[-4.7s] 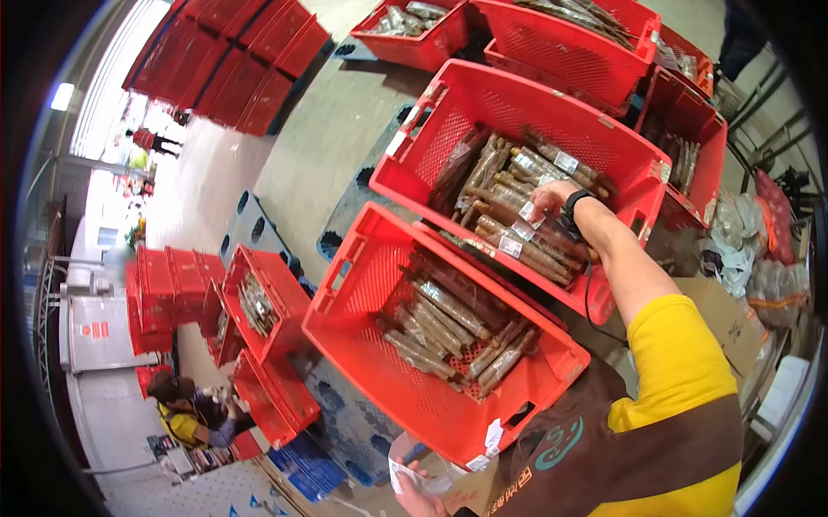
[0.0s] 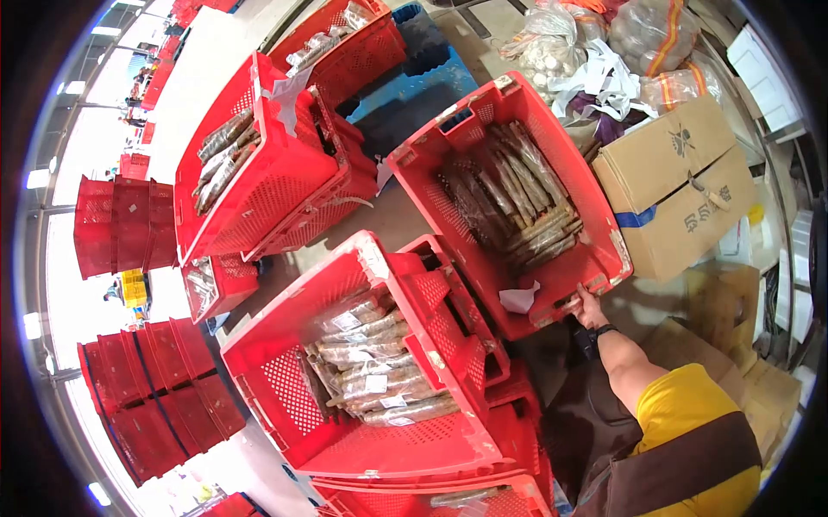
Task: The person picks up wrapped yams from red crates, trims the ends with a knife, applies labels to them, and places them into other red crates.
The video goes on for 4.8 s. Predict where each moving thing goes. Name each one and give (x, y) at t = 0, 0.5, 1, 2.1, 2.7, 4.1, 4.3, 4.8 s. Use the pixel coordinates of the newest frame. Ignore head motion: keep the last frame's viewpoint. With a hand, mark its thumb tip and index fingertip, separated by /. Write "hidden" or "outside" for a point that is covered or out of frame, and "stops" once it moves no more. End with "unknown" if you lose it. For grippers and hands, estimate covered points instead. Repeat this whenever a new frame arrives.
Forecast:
red crate of wrapped yams: hidden hidden (525, 246) (548, 240) stops
plastic-wrapped yam pack: hidden hidden (441, 478) (442, 474) outside (315, 449) (348, 393) (365, 396)

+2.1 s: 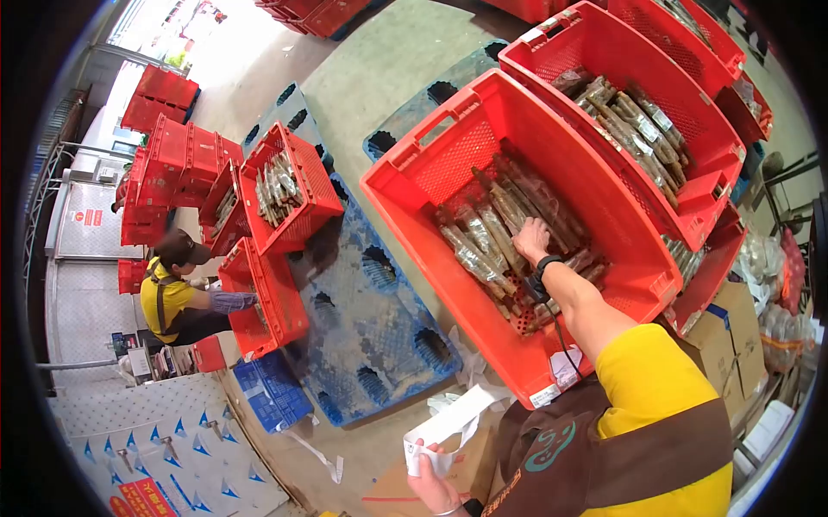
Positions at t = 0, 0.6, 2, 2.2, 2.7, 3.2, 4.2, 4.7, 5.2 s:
strip of white labels: (435, 433) (405, 412) (473, 380) (508, 368) (515, 373) (458, 402) (430, 405) (408, 396) (433, 387)
plastic-wrapped yam pack: (515, 226) (541, 243) (651, 97) (638, 122) (641, 137) stops
plastic-wrapped yam pack: (475, 253) (475, 253) (475, 253) (475, 253) (475, 253) (475, 253) (478, 263) (498, 245) (536, 250)
left hand: (427, 457)/(423, 445) (407, 408)/(403, 390) (491, 401)/(464, 376) (510, 368)/(497, 349) (541, 370)/(545, 360) (467, 419)/(477, 406) (432, 411)/(431, 395) (411, 402)/(401, 380) (421, 388)/(430, 368)
right hand: (515, 236)/(531, 221) (528, 271)/(520, 227) (660, 107)/(657, 110) (654, 132)/(655, 135) (557, 368)/(528, 358) (479, 275)/(472, 258) (471, 275)/(490, 252) (491, 281)/(484, 235) (520, 290)/(521, 266)

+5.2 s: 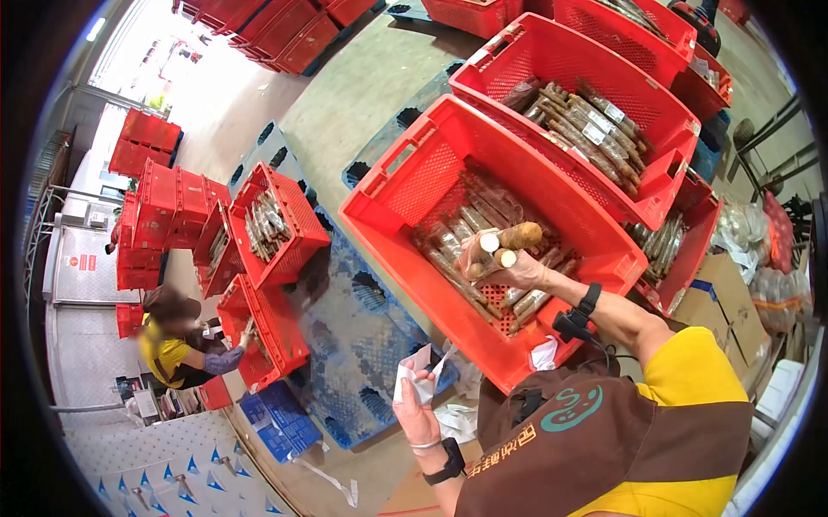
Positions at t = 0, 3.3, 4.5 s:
strip of white labels: (414, 380) hidden (434, 369)
plastic-wrapped yam pack: (498, 252) (607, 127) (593, 134)
left hand: (403, 381)/(410, 365) (442, 378)/(438, 362) (438, 372)/(442, 366)
right hand: (477, 286)/(472, 265) (642, 142)/(643, 132) (507, 233)/(523, 209)

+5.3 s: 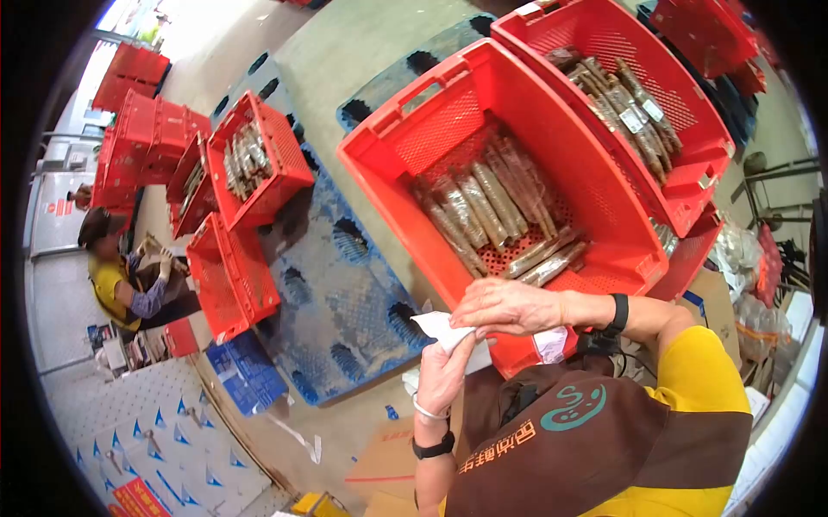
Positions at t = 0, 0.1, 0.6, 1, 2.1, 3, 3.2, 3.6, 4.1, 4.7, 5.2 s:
strip of white labels: (446, 331) (462, 339) (453, 365) (456, 358) (423, 363) (485, 405) (509, 412) (519, 369) (520, 375) (542, 350) (490, 378)
plastic-wrapped yam pack: (524, 174) (524, 174) (524, 174) (528, 181) (541, 205) (676, 79) (669, 73) (573, 60) (565, 58) stops
left hand: (473, 336)/(481, 324) (491, 349)/(502, 336) (464, 373)/(471, 359) (465, 367)/(470, 354) (427, 369)/(427, 347) (469, 425)/(458, 403) (490, 436)/(470, 415) (516, 405)/(501, 396) (481, 363)/(467, 353) (556, 347)/(556, 331) (505, 372)/(514, 360)
right hand: (483, 339)/(460, 327) (488, 319)/(478, 321) (525, 203)/(526, 178) (526, 175)/(538, 173) (559, 191)/(576, 142) (691, 73)/(674, 76) (672, 68)/(661, 71) (575, 50)/(571, 52) (571, 43)/(570, 50) (575, 338)/(540, 330) (519, 374)/(499, 363)

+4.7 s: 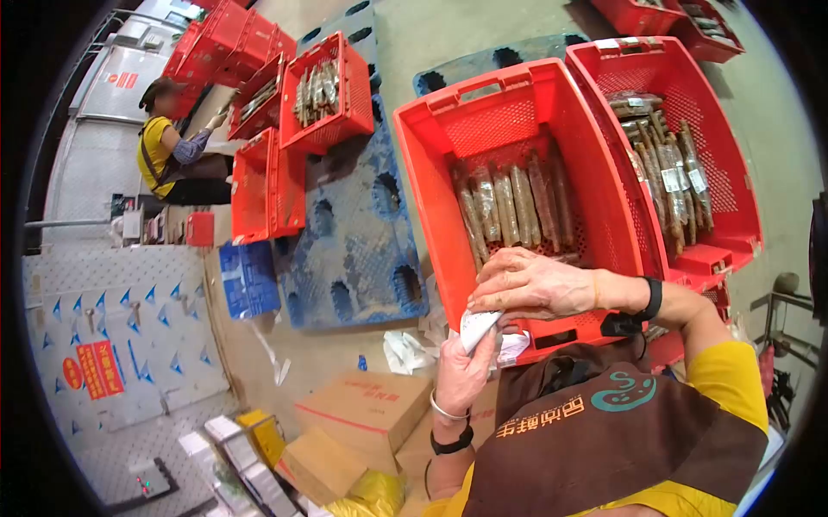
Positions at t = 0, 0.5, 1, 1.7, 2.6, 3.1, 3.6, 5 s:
strip of white labels: (476, 327) (433, 338) (453, 339) (456, 322) (423, 326) (428, 331) (474, 329) (472, 304)
plastic-wrapped yam pack: (541, 200) (541, 200) (541, 200) (542, 205) (544, 189) (587, 187) (676, 130) (631, 96)
left hand: (491, 333)/(499, 320) (447, 338)/(460, 333) (455, 342)/(469, 334) (441, 339)/(444, 332) (399, 333)/(405, 316) (378, 312)/(403, 303) (447, 319)/(459, 309) (458, 302)/(458, 287)
right hand: (506, 328)/(476, 306) (456, 344)/(443, 326) (539, 204)/(540, 190) (538, 201)/(547, 199) (539, 209)/(549, 188) (568, 236)/(588, 179) (687, 118)/(678, 119) (630, 81)/(635, 81)

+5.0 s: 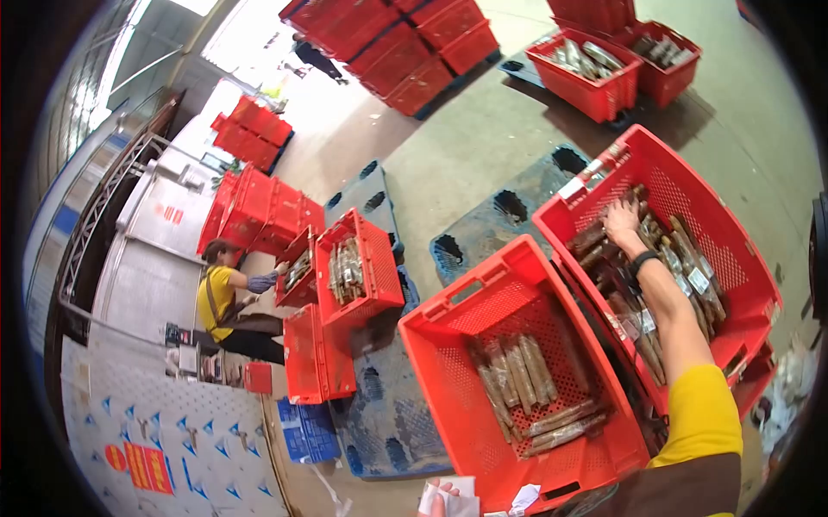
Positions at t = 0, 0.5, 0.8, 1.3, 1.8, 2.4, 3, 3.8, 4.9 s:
strip of white labels: (449, 495) (445, 498) (443, 506) (421, 489) (453, 490) (451, 491) (415, 501) (431, 501) outside
plastic-wrapped yam pack: (538, 368) (538, 368) (538, 368) (538, 368) (538, 368) (533, 370) (500, 396) (674, 305) hidden
left hand: (435, 496)/(440, 483) outside/(469, 515) outside (433, 500)/(446, 495) (455, 505)/(468, 495) (446, 503)/(457, 493) (416, 505)/(424, 492) (412, 497)/(427, 480) outside
right hand: (604, 214)/(609, 208) outside/(441, 513) outside/(447, 511) (436, 504)/(419, 493) (533, 371)/(535, 360) (527, 374)/(542, 369) (504, 415)/(509, 395) (670, 311)/(665, 300) (489, 417)/(490, 421)

